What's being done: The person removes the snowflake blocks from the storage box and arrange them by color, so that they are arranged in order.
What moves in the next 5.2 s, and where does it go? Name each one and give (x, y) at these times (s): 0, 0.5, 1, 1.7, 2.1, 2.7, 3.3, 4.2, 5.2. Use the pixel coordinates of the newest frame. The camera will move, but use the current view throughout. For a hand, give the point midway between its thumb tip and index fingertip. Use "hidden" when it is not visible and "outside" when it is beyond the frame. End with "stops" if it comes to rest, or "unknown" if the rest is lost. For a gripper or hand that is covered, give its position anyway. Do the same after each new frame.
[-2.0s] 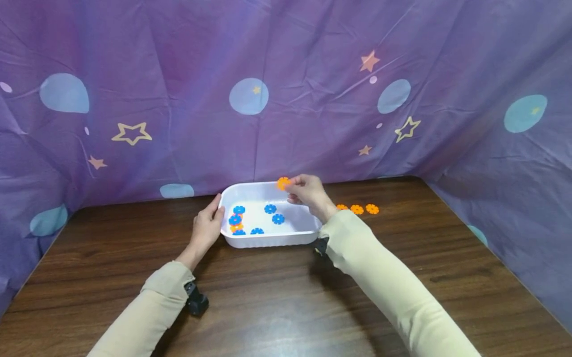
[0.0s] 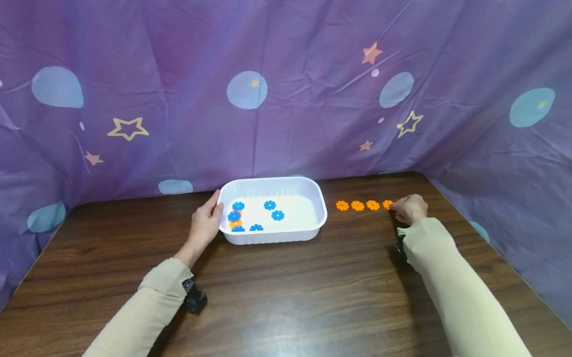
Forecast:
orange snowflake block: (236, 224) (236, 224) (236, 224) (236, 224) (236, 224) (233, 225) (232, 225) (233, 226) (254, 204)

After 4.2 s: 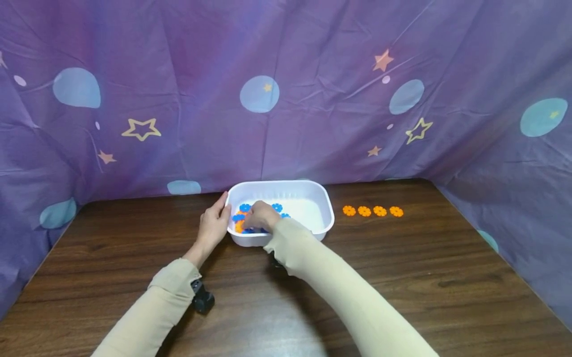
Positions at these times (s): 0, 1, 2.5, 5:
orange snowflake block: (240, 227) (262, 206) (368, 194) (413, 211)
right hand: (257, 225) (276, 207) (378, 195) (413, 203)

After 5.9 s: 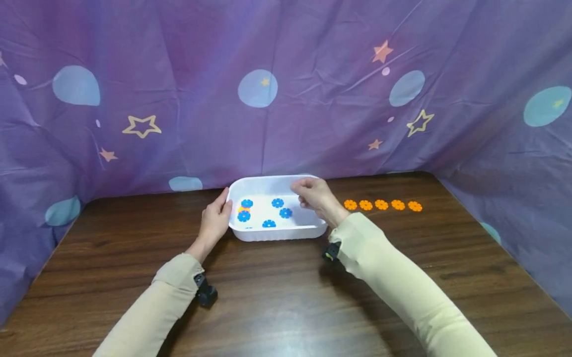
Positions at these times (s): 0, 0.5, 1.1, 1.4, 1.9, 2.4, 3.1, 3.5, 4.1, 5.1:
orange snowflake block: (244, 209) (244, 209) (244, 209) (244, 209) (242, 209) (241, 211) (241, 212) (240, 211) (242, 207) (285, 187)
right hand: (300, 188) (264, 204) (261, 211) (260, 211) (255, 211) (254, 211) (254, 214) (255, 213) (256, 209) (298, 187)

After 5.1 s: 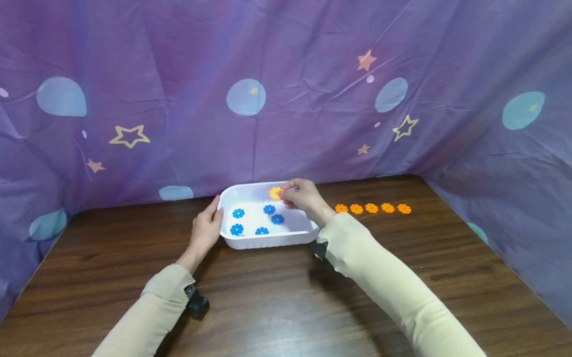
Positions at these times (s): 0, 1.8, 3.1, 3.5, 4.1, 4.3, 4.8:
orange snowflake block: (276, 192) hidden (420, 208) stops

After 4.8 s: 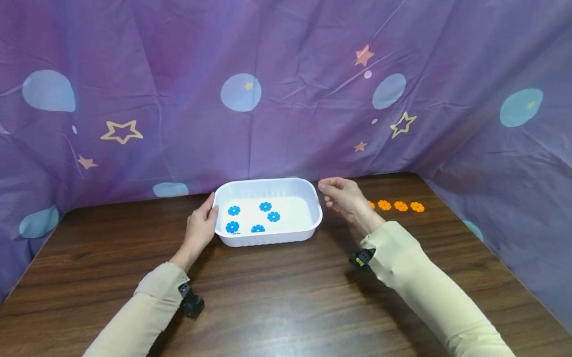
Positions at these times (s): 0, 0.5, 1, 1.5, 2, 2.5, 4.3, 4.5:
blue snowflake block: (273, 216) (273, 216) (273, 216) (273, 217) (273, 216) (273, 216) (283, 193) (295, 190)
right hand: (327, 185) (288, 200) (284, 211) (284, 215) (284, 216) (284, 217) (292, 192) (305, 188)

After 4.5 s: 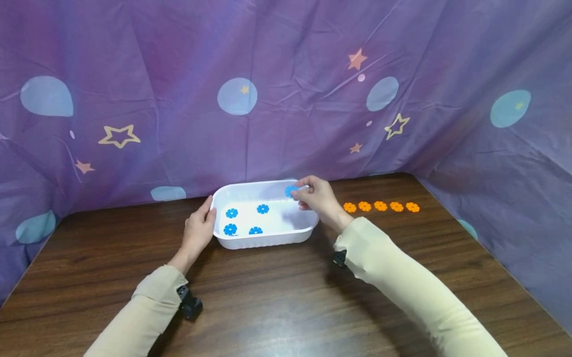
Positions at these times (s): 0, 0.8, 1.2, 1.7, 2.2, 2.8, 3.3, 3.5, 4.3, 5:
blue snowflake block: (291, 191) (341, 215) (341, 222) stops
right hand: (302, 190) (350, 213) (351, 219) (349, 220) (349, 220) (333, 201) (278, 215) (271, 223) (265, 230) (265, 230)

